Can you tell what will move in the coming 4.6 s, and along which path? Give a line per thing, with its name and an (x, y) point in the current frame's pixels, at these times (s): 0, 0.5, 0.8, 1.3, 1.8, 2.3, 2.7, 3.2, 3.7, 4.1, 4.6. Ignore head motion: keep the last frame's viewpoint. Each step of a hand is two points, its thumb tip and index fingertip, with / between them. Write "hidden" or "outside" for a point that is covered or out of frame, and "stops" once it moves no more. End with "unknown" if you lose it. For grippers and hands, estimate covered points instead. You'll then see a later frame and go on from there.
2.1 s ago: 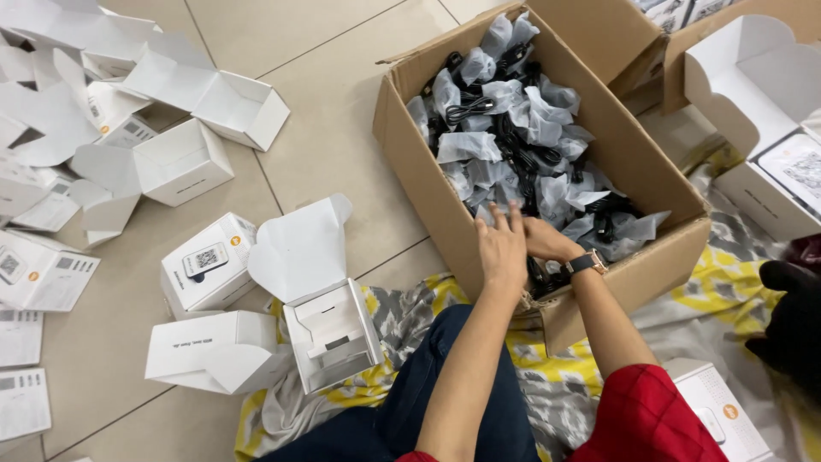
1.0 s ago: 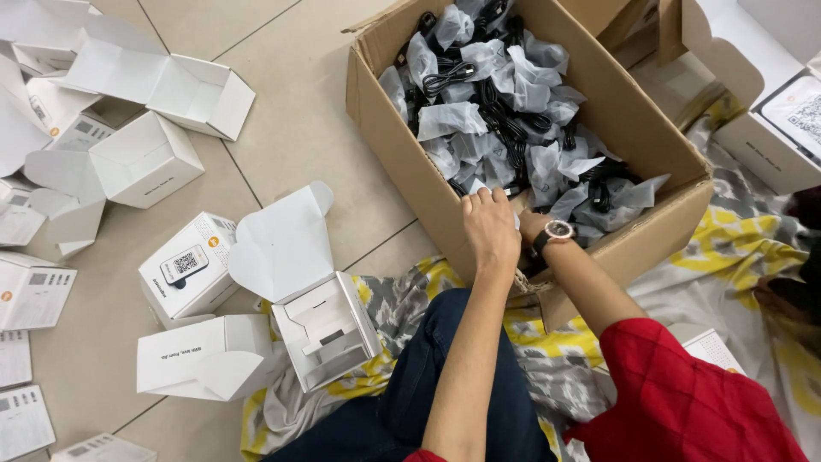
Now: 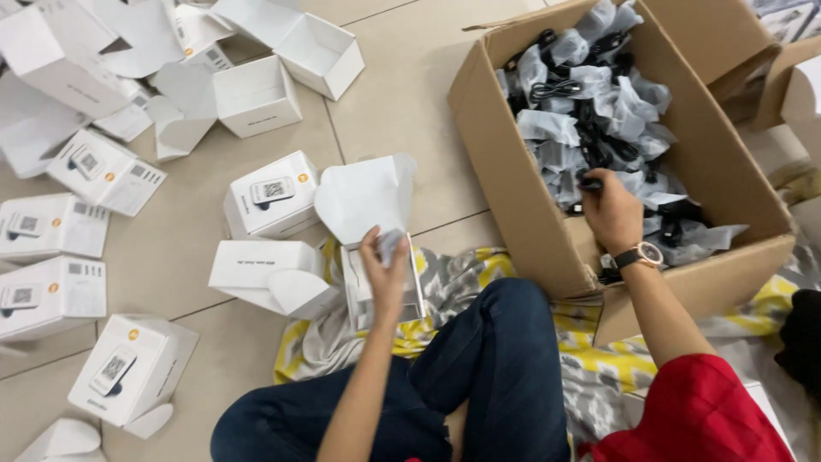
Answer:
plastic-wrapped power adapter: (389, 245) (334, 312) (363, 299) (372, 297) (364, 302) (353, 306) (371, 293) (383, 277) (381, 274) (381, 274) (374, 280)
coiled black cable: (591, 185) (379, 249) (393, 263) (394, 271) stops
left hand: (404, 240)/(378, 227) (340, 306)/(337, 293) (377, 313)/(344, 279) (383, 324)/(353, 282) (378, 320)/(354, 289) (372, 314)/(345, 300) (383, 303)/(355, 278) (385, 292)/(377, 264) (383, 284)/(366, 259) (378, 282)/(368, 265) (382, 315)/(384, 309)
right hand: (583, 190)/(590, 175) (382, 255)/(392, 236) (384, 274)/(390, 271) (380, 313)/(378, 284) (374, 304)/(377, 274) (400, 308)/(399, 289) (398, 309)/(400, 291) (398, 311)/(398, 292) (398, 311)/(397, 295) (396, 311)/(395, 292) (394, 310)/(415, 267)

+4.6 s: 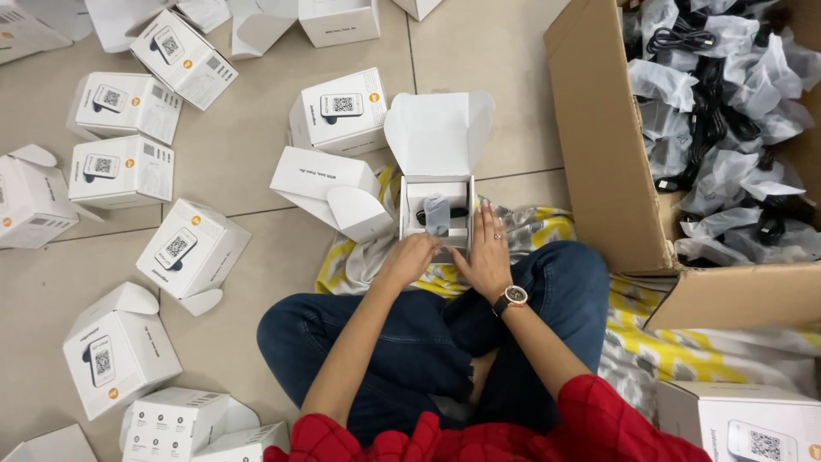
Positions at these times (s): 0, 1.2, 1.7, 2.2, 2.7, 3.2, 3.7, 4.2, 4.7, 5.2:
white product box: (436, 213) (438, 206) (440, 208) (441, 207) (444, 204) (450, 215) (445, 215) (450, 214) (451, 217) (454, 206)
left hand: (437, 250)/(439, 246) (438, 244)/(447, 195) (446, 219)/(448, 185) (428, 149)/(409, 132) (436, 224)/(417, 203) (423, 242)/(422, 228) (425, 238)/(421, 232) (437, 240)/(423, 230) (427, 236)/(419, 237) (428, 239)/(423, 231)
right hand: (451, 248)/(481, 208) (462, 245)/(467, 209) (462, 248)/(461, 216) (463, 249)/(459, 220) (460, 247)/(462, 231) (489, 232)/(489, 226) (479, 228)/(481, 232) (484, 239)/(482, 232) (476, 250)/(476, 237) (482, 225)/(484, 213)

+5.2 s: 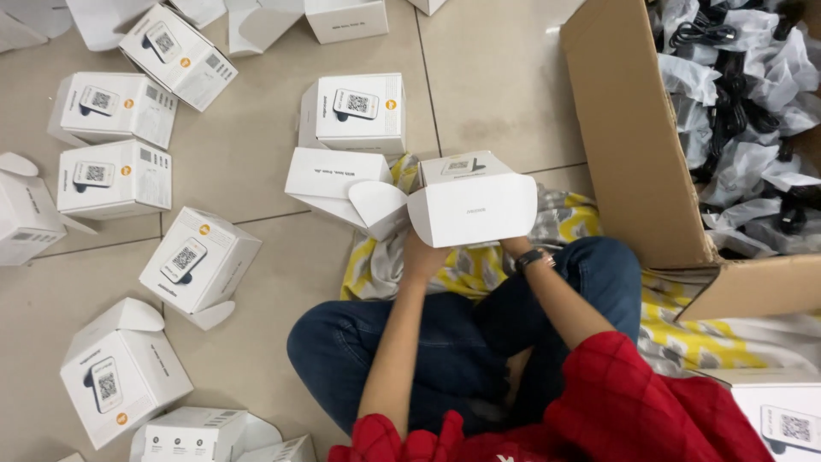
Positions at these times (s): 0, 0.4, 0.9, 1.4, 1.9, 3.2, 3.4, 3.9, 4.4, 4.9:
white product box: (470, 201) (474, 203) (470, 217) (471, 214) (469, 215) (466, 213) (471, 213) (462, 210) (455, 210) (524, 175)
left hand: (449, 236)/(443, 228) (400, 180)/(387, 169) (465, 239)/(431, 216) (459, 236)/(433, 232) (465, 246)/(434, 251) (481, 265)/(431, 239) (476, 260)/(452, 233) (455, 258)/(422, 244) (439, 238)/(441, 245) (492, 241)/(520, 214)
right hand: (492, 220)/(493, 208) (565, 130)/(559, 119) (500, 229)/(511, 203) (500, 222)/(518, 216) (496, 234)/(507, 225) (481, 252)/(507, 230) (486, 248)/(511, 235) (481, 255)/(493, 241) (524, 223)/(496, 238) (488, 272)/(488, 261)

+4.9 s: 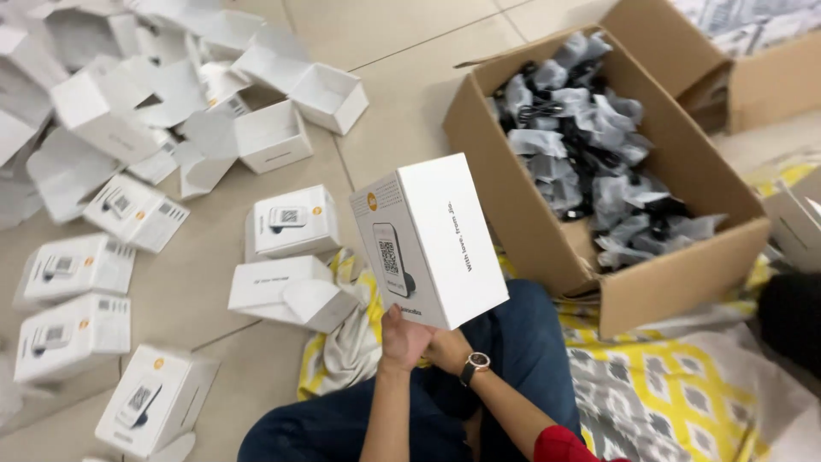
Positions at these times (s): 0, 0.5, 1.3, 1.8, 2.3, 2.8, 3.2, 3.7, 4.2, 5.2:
white product box: (430, 244) (674, 404) (706, 422) stops
white product box: (290, 293) (290, 293) (290, 293) (282, 297) (276, 304) (352, 295) (388, 299) (398, 290) (393, 288) (381, 284)
left hand: (396, 309)/(420, 279) (649, 400)/(640, 354) (506, 316)/(501, 296) (271, 321)/(281, 325) (257, 333)/(274, 323) (353, 325)/(310, 298) (348, 330)/(334, 312) (406, 356)/(357, 307) (364, 336)/(356, 313) (391, 288)/(367, 262)
right hand: (421, 338)/(420, 327) outside/(782, 453) (581, 343)/(608, 313) (293, 327)/(314, 278) (280, 309)/(293, 264) (397, 299)/(382, 301) (432, 315)/(415, 319) (464, 311)/(438, 309) (393, 341)/(398, 322) (394, 336)/(388, 305)

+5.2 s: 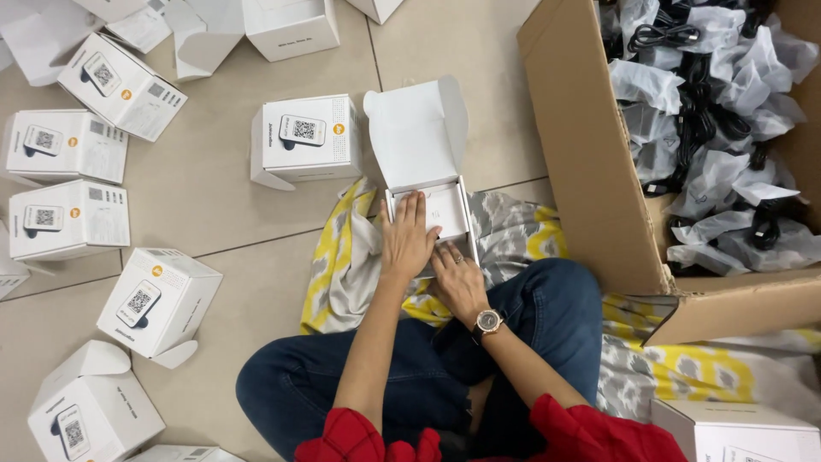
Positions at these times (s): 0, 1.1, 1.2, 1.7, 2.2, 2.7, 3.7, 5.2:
white product box: (430, 221) (436, 219) (437, 216) (436, 221) (437, 217) (441, 216) (444, 230) (444, 230)
coiled black cable: hidden hidden hidden hidden hidden hidden (677, 145) (519, 234)
left hand: (440, 229)/(419, 194) (438, 252)/(441, 244) (439, 254)/(440, 246) (458, 246)/(441, 238) (439, 244)/(433, 240) (458, 224)/(438, 192) (653, 203)/(649, 203) (477, 231)/(485, 203)
right hand: (435, 282)/(434, 249) (429, 277)/(443, 276) (430, 277)/(443, 275) (435, 276)/(445, 269) (440, 279)/(441, 247) (453, 272)/(455, 250) (645, 154)/(672, 139) (501, 260)/(535, 222)

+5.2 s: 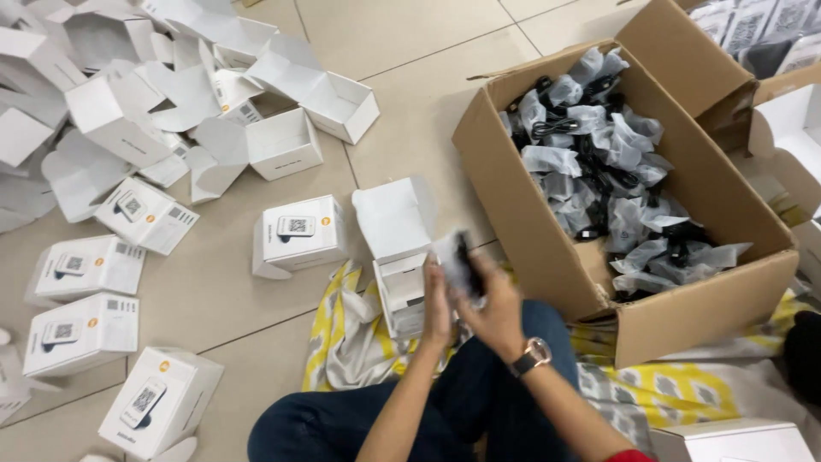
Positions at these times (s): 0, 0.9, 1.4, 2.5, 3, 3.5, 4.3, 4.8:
plastic-wrapped power adapter: (448, 261) (362, 330) (366, 325) (389, 316) (399, 314) (405, 319) (357, 320) (389, 292)
coiled black cable: (470, 267) (442, 267) (418, 284) stops
left hand: (433, 268)/(441, 248) (338, 316)/(368, 322) (347, 314)/(377, 318) (401, 330)/(366, 305) (394, 329)/(373, 309) (413, 339)/(386, 302) (359, 333)/(362, 310) (373, 277)/(402, 286)
right hand: (459, 291)/(479, 255) (428, 274)/(424, 249) (429, 318)/(431, 286) (409, 322)/(403, 307) (416, 303)/(400, 312) (413, 306)/(408, 291) (424, 314)/(418, 296) (424, 313)/(420, 299)

